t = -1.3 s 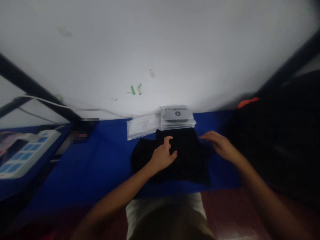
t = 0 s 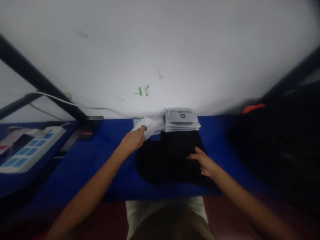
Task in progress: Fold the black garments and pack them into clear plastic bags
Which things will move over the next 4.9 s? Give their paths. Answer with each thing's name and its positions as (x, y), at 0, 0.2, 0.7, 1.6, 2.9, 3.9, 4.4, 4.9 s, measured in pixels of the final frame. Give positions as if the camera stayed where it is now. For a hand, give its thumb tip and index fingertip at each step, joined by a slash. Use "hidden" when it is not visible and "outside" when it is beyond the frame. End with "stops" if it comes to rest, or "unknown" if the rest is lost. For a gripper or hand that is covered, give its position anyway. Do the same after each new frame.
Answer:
black garment: (179, 148) (178, 149) (175, 159) (175, 159) (172, 148) hidden hidden hidden
frosted plastic zip bag with logo: (150, 126) (147, 138) (143, 149) (160, 147) (159, 150) (160, 151) (182, 111) (183, 113)
left hand: (143, 136)/(146, 130) (147, 147)/(148, 147) (162, 157)/(150, 160) (166, 180)/(162, 177) (159, 165)/(166, 166) (165, 163)/(173, 163) (160, 174)/(162, 167) (151, 172)/(155, 171)
right hand: (186, 158)/(187, 150) (186, 158)/(186, 149) (177, 163)/(174, 154) (174, 151)/(172, 143) (169, 160)/(163, 162) (174, 155)/(168, 146) (183, 120)/(182, 113) (173, 131)/(174, 119)

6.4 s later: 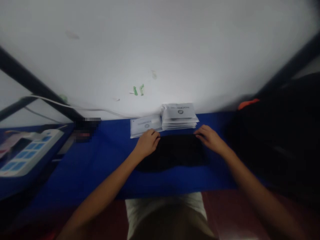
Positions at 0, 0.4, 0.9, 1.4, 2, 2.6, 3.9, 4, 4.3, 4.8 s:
black garment: (175, 151) (168, 159) (179, 164) (195, 155) (191, 163) (176, 178) (171, 170) (170, 169) (167, 160) (165, 155)
frosted plastic zip bag with logo: (146, 125) (146, 125) (146, 125) (146, 125) (146, 125) (146, 125) (155, 149) (155, 148) (155, 145) (155, 149)
left hand: (159, 138)/(160, 138) (140, 161)/(139, 158) (162, 162)/(165, 158) (176, 152)/(173, 148) (186, 152)/(184, 138) (142, 133)/(143, 134) (164, 174)/(157, 175) (161, 174)/(156, 173) (158, 176)/(155, 174) (162, 173)/(164, 171)
right hand: (198, 136)/(195, 136) (201, 165)/(198, 167) (163, 158)/(154, 152) (224, 142)/(208, 150) (194, 168)/(182, 149) (178, 170)/(173, 159) (166, 155)/(165, 151) (166, 156)/(165, 151) (165, 153)/(164, 146) (165, 155)/(163, 144)

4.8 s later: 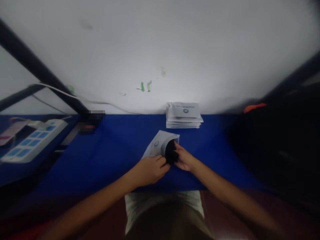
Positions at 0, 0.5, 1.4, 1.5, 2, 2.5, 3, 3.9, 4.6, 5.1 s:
frosted plastic zip bag with logo: (159, 146) (163, 145) (164, 145) (163, 146) (158, 147) (154, 143) (150, 148) (183, 112) (181, 112) (184, 110)
left hand: (165, 169)/(167, 168) (167, 167)/(169, 166) (163, 166)/(167, 165) (164, 168)/(168, 167) (163, 165)/(168, 164) (155, 157)/(161, 156) (146, 153)/(149, 155) (168, 131)/(168, 131) (165, 134)/(165, 134) (165, 135)/(165, 135)
right hand: (169, 152)/(167, 141) (164, 147)/(165, 137) (168, 159)/(166, 145) (169, 160)/(166, 146) (159, 150)/(158, 146) (167, 161)/(162, 156) (173, 147)/(172, 145) (173, 122)/(174, 109) (179, 113)/(180, 106) (172, 139)/(176, 143)

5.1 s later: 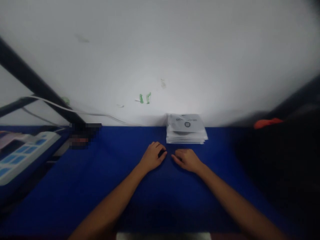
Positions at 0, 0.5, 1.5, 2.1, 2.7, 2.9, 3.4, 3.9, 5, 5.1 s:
frosted plastic zip bag with logo: (186, 123) (186, 123) (186, 123) (186, 123) (186, 123) (186, 123) (186, 123) (186, 123) (165, 193) (164, 193)
left hand: (166, 151)/(166, 151) (169, 156)/(168, 147) (169, 158)/(169, 145) (169, 158)/(169, 145) (170, 158)/(169, 145) (169, 157)/(169, 144) (170, 158)/(169, 144) (170, 157)/(169, 145) (167, 150)/(167, 154) (170, 155)/(165, 163)
right hand: (173, 157)/(179, 161) (173, 162)/(168, 149) (172, 163)/(167, 149) (173, 161)/(169, 148) (174, 161)/(170, 151) (174, 161)/(170, 151) (174, 160)/(170, 151) (189, 137)/(184, 139) (179, 178)/(179, 181) (172, 176)/(173, 181)

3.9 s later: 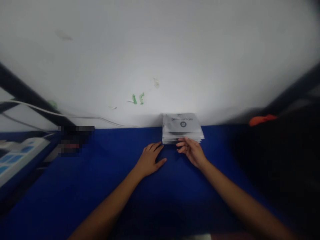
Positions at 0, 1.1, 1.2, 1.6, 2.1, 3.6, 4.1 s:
frosted plastic zip bag with logo: (182, 123) (161, 198) (160, 197) (160, 203) (150, 175) (162, 179) (172, 146)
left hand: (166, 159)/(164, 146) (163, 152)/(163, 156) (165, 157)/(161, 165) (167, 161)/(166, 166) (146, 144)/(145, 148) (153, 147)/(153, 145) (162, 170)/(160, 168)
right hand: (185, 138)/(179, 140) (175, 181)/(175, 184) (168, 180)/(169, 184) (167, 159)/(172, 167) (167, 168)/(168, 169) (168, 182)/(162, 179) (179, 155)/(175, 147)

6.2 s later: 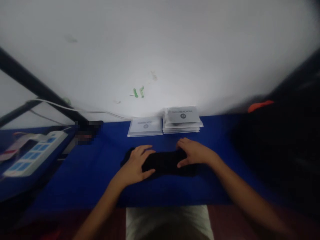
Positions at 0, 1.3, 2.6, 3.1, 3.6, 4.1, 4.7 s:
frosted plastic zip bag with logo: (182, 115) (182, 115) (174, 173) (161, 160) (157, 162) stops
black garment: (164, 163) (170, 156) (194, 179) stops
left hand: (151, 168)/(154, 153) (151, 177)/(150, 174) (163, 143)/(163, 149) (155, 138)/(153, 144) (152, 137)/(150, 143) (153, 139)/(153, 144) (156, 141)/(154, 145)
right hand: (180, 167)/(178, 152) (187, 157)/(191, 162) (176, 150)/(175, 151) (171, 147)/(178, 154) (174, 150)/(171, 147) (175, 151)/(171, 148) (173, 151)/(169, 150)

